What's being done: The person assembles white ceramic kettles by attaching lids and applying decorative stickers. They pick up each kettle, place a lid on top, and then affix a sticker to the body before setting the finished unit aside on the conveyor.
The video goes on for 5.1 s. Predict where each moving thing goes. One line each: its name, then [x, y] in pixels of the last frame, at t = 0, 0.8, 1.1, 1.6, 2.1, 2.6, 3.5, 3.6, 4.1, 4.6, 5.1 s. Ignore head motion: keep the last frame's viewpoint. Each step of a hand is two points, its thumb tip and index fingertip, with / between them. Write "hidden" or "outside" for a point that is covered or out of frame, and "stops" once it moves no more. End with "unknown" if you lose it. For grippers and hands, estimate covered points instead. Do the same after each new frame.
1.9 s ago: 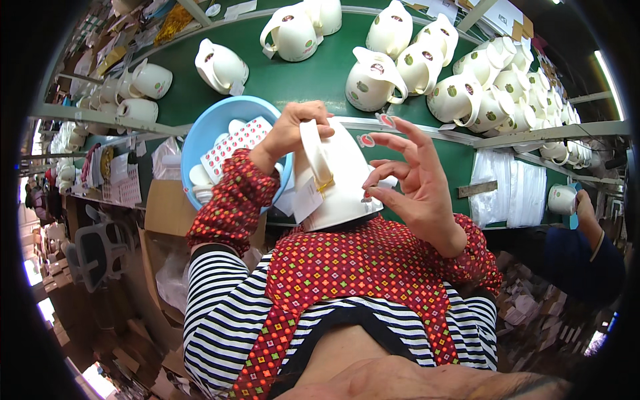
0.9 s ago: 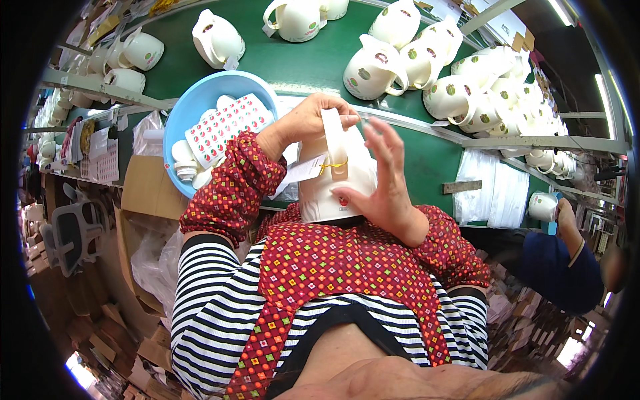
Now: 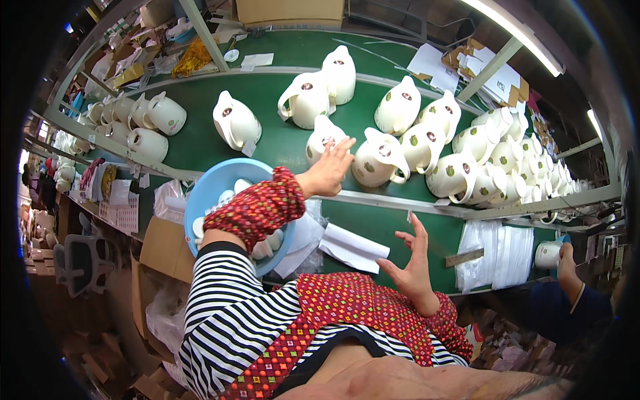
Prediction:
white kettle: [326, 143] [339, 153] stops
white kettle: [307, 99] [287, 103] [311, 173] [343, 265] [342, 260] [342, 245] [298, 129] [289, 129] stops
white kettle: [339, 75] [339, 75] [339, 75] [339, 75] [339, 75] [339, 75] [339, 75] [339, 75] [349, 78] [324, 85] [344, 168]
red and green oval sticker: hidden [384, 239] [371, 252] [348, 307] [344, 293] [353, 261] hidden hidden hidden hidden hidden
red and green oval sticker: [410, 216] [409, 221] [406, 225] [358, 255] [342, 245] [374, 234] [414, 219] [409, 219] [418, 241] [417, 245] [409, 245]
left hand: [339, 177]/[350, 161] [278, 94]/[284, 97] [241, 141]/[251, 141] [342, 207]/[356, 207] [347, 205]/[357, 203] [340, 186]/[350, 183] [285, 131]/[268, 135] [293, 113]/[277, 100] [343, 83]/[355, 64] [329, 80]/[321, 68] [300, 94]/[313, 128]
right hand: [378, 261]/[412, 216] [382, 265]/[411, 222] [377, 284]/[411, 224] [356, 303]/[360, 256] [349, 294]/[343, 252] [346, 282]/[373, 219] [391, 259]/[417, 221] [388, 256]/[412, 220] [401, 265]/[420, 243] [402, 269]/[419, 246] [412, 268]/[416, 246]

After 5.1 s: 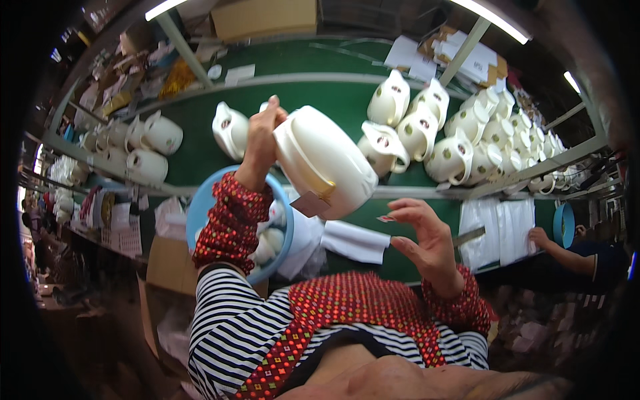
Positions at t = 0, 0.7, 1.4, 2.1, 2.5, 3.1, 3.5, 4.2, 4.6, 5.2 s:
white kettle: [325, 163] [351, 246] [342, 251] [343, 85] [355, 102] [352, 108] stops
sheet of red and green stickers: [231, 222] [231, 222] [231, 222] [231, 222] [231, 222] [222, 200] [238, 198] stops
red and green oval sticker: [385, 218] [354, 282] [352, 285] hidden hidden hidden hidden hidden hidden hidden
white round lid: hidden hidden hidden hidden hidden [247, 254] [262, 246] [449, 141] [457, 141] [466, 141]
left hand: [272, 99]/[288, 127] [337, 180]/[348, 200] [327, 185]/[338, 202] [225, 170]/[220, 159] [220, 254]/[204, 248] [226, 229]/[206, 213] [240, 250]/[224, 232] [238, 250]/[219, 231] [227, 250]/[208, 234] [218, 252]/[204, 231]
right hand: [391, 241]/[392, 218] [354, 292]/[356, 283] [341, 296]/[357, 234] [374, 90]/[366, 101] [365, 97]/[359, 101] [267, 261]/[242, 245] [271, 260]/[259, 246] [443, 149]/[457, 137] [462, 139]/[475, 125] [448, 102]/[443, 97]

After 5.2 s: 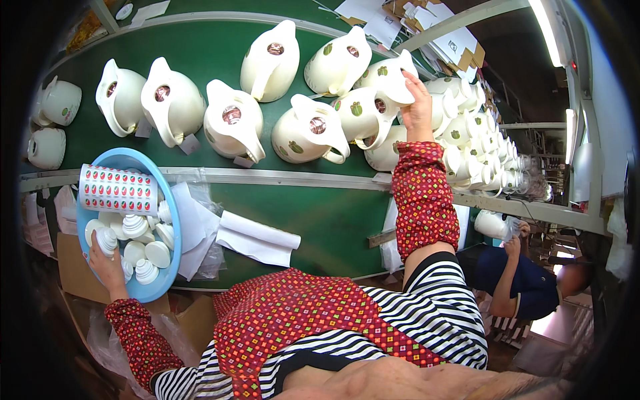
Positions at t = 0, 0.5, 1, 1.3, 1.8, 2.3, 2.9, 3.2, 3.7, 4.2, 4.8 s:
white round lid: hidden hidden [266, 200] [333, 118] stops
white round lid: hidden hidden [232, 170] [220, 105] [248, 110] stops
white round lid: [106, 241] [113, 260] [202, 158] [238, 115] [329, 142] [422, 69] [415, 73] [414, 72] [417, 79] [416, 81] [409, 75]
white round lid: hidden [85, 231] [129, 208] [178, 188] [306, 149] [394, 99] hidden hidden hidden hidden [396, 109]
left hand: [111, 250]/[93, 230] [93, 236]/[78, 227] [225, 169]/[186, 148] [246, 138]/[220, 97] [331, 181]/[316, 120] [396, 136]/[403, 98] [403, 125]/[409, 107] [402, 125]/[407, 110] [402, 125]/[406, 110] [405, 119]/[407, 103] [387, 182]/[383, 152]
right hand: [408, 81]/[403, 73] [346, 120]/[358, 94] [259, 212]/[267, 177] [322, 133]/[342, 111] [367, 117]/[324, 105] [425, 55]/[423, 57] [416, 89]/[407, 63] [414, 80]/[416, 49] [414, 80]/[424, 64] [404, 75]/[430, 76] [398, 127]/[390, 92]

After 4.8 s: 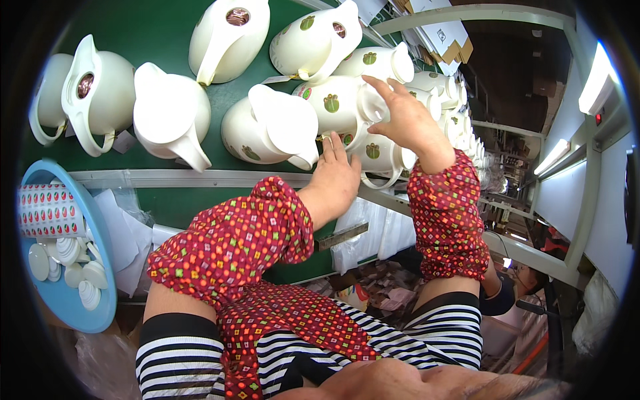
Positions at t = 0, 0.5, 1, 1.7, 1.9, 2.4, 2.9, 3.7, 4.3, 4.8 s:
white round lid: [407, 148] [407, 148] [407, 148] [407, 148] [407, 148] [407, 148] [407, 148] [407, 148] [400, 142] [393, 140]
left hand: [348, 188]/[347, 152] [346, 180]/[348, 156] [364, 145]/[355, 146] [365, 147]/[358, 149] [367, 149]/[359, 151] [367, 147]/[360, 149] [363, 145]/[356, 145] [343, 147]/[334, 128] [380, 170]/[361, 124] [380, 171]/[361, 124]
right hand: [372, 126]/[369, 82] [357, 111]/[376, 78] [377, 123]/[363, 98] [383, 125]/[360, 101] [380, 125]/[362, 100] [369, 120]/[382, 87] [354, 105]/[376, 85] [418, 192]/[420, 196] [398, 156]/[382, 138] [396, 160]/[381, 131]

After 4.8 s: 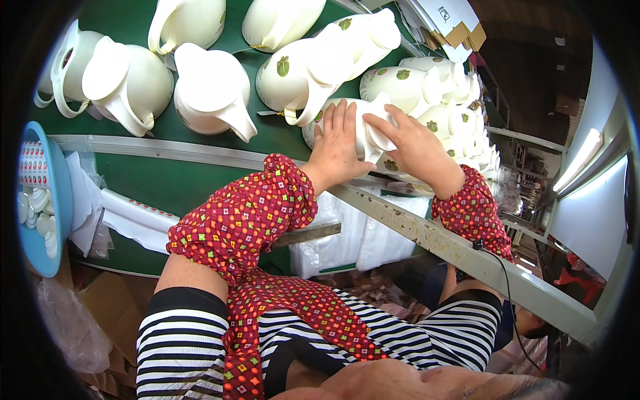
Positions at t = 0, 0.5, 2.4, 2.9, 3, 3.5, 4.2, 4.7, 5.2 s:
white round lid: [378, 127] [380, 131] [401, 148] hidden hidden hidden hidden hidden hidden
white round lid: [211, 80] [211, 80] [211, 80] [245, 106] [255, 99] [224, 103] [245, 98] [211, 108] [248, 106]
left hand: [368, 165]/[351, 104] [369, 165]/[352, 105] [308, 209]/[306, 184] [178, 163]/[165, 138] [216, 181]/[208, 144] [274, 137]/[245, 65] [275, 139]/[249, 65] stops
right hand: [388, 156]/[370, 114] [383, 151]/[372, 115] [385, 205]/[391, 204] [262, 125]/[269, 49] [265, 118]/[285, 61] [296, 113]/[245, 110] [290, 122]/[264, 71] [247, 140]/[238, 80] [264, 126]/[264, 74]

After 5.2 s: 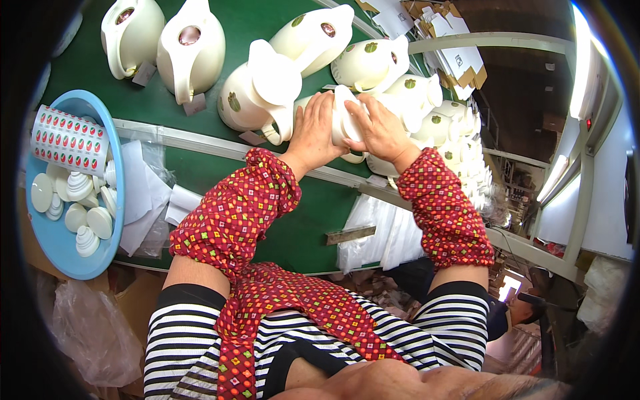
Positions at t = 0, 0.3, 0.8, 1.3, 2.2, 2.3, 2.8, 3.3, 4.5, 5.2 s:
white kettle: [258, 92] [258, 92] [249, 103] [255, 99] [259, 98] [261, 99] [258, 96] [257, 101] [273, 97] [273, 97]
white round lid: [276, 78] [276, 78] [266, 84] [278, 75] [278, 85] [280, 88] [272, 83] hidden [300, 84] [300, 84]
white round lid: hidden hidden hidden hidden hidden hidden hidden hidden [103, 148] [215, 27]
white round lid: hidden hidden hidden hidden hidden hidden hidden hidden [105, 193] [75, 167]
left hand: [346, 146]/[332, 95] [350, 140]/[330, 94] [279, 118]/[241, 72] [284, 116]/[256, 63] [289, 119]/[262, 65] [291, 118]/[263, 65] [290, 115]/[261, 64] [276, 132]/[260, 93] [117, 205]/[101, 180] [84, 177]/[69, 145]
right hand: [345, 137]/[351, 101] [337, 107]/[369, 103] [266, 97]/[287, 52] [287, 95]/[294, 50] [294, 111]/[268, 73] [284, 106]/[275, 65] [267, 101]/[276, 63] [265, 86]/[294, 51] [116, 161]/[137, 143] [399, 15]/[387, 17]

